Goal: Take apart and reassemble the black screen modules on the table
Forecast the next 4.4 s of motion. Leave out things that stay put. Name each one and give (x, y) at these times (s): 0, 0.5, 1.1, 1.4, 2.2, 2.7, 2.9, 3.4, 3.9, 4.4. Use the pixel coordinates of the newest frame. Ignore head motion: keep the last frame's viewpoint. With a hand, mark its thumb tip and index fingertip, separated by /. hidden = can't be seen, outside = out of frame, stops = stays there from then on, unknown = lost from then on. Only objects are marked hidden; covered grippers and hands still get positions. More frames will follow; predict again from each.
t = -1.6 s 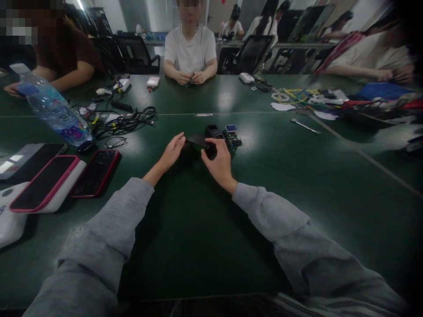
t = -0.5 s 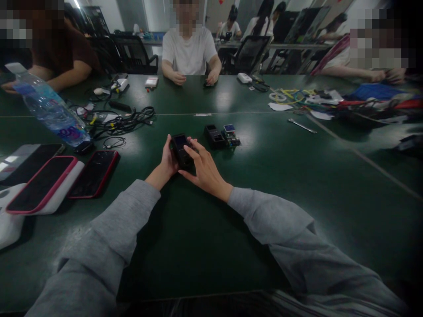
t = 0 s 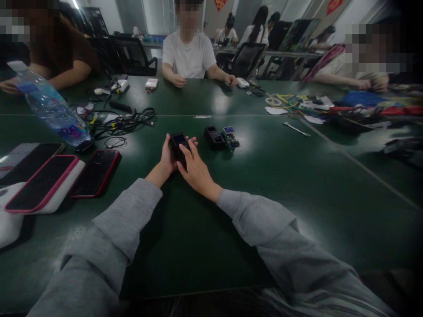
black plastic module casing: (178, 147) (194, 130) (193, 137) stops
green circuit board with screen: (180, 142) (169, 144) (166, 143) (166, 143) (168, 140) (170, 135) (171, 135) (174, 136) stops
left hand: (169, 134)/(190, 136) (159, 130)/(176, 131) (155, 130)/(172, 129) (156, 129)/(173, 129) (159, 129)/(175, 131) (161, 126)/(165, 125) (164, 127)/(166, 124) (163, 126)/(172, 124) (174, 144)/(166, 131) (178, 152)/(176, 137)
right hand: (179, 163)/(179, 145) (194, 145)/(193, 130) (187, 147)/(192, 134) (187, 148)/(191, 134) (166, 152)/(164, 135) (169, 140)/(167, 130) (171, 142)/(169, 133) (170, 151)/(170, 134) (193, 154)/(191, 139) (197, 155)/(196, 140)

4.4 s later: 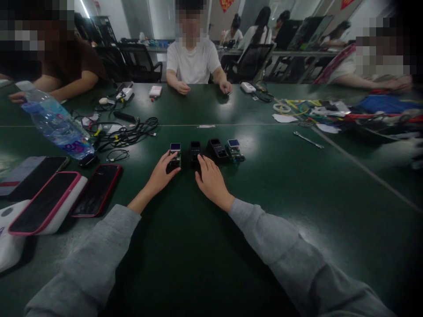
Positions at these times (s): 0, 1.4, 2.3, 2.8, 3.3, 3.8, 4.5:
right hand: (199, 172)/(199, 156) (217, 163)/(218, 151) (222, 163)/(222, 150) (237, 166)/(238, 155) (235, 166)/(234, 155) (235, 166)/(238, 154) (221, 175)/(216, 161)

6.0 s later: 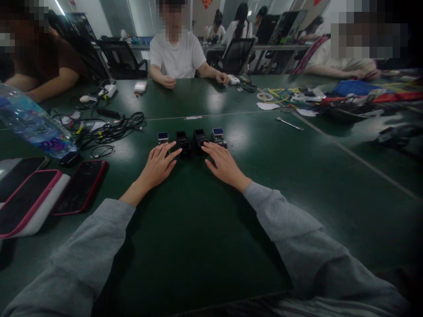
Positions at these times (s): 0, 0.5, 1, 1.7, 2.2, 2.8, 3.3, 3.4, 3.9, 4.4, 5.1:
left hand: (174, 162)/(182, 150) (174, 162)/(180, 147) (164, 151)/(162, 143) (166, 155)/(165, 146) (166, 155)/(165, 146) (166, 155)/(166, 146) (166, 155)/(165, 145) (167, 155)/(164, 143) (167, 156)/(159, 139) stops
right hand: (207, 161)/(201, 147) (207, 161)/(201, 147) (222, 150)/(217, 142) (220, 152)/(215, 145) stops

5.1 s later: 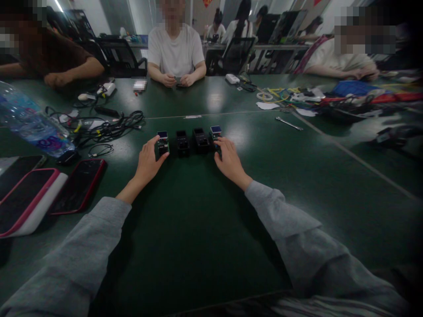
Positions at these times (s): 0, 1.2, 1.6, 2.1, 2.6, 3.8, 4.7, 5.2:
green circuit board with screen: (216, 137) (216, 137) (216, 137) (216, 137) (216, 137) (217, 136) (223, 135) (225, 136)
right hand: (218, 153)/(213, 142) (217, 153)/(213, 142) (217, 153)/(213, 142) (217, 153)/(213, 142) (217, 153)/(213, 143) (219, 153)/(214, 143) (231, 142)/(228, 138) (227, 144)/(231, 137)

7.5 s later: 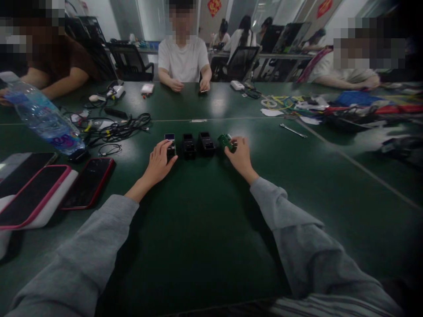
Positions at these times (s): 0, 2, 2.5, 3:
green circuit board with screen: (227, 142) hidden hidden (421, 221)

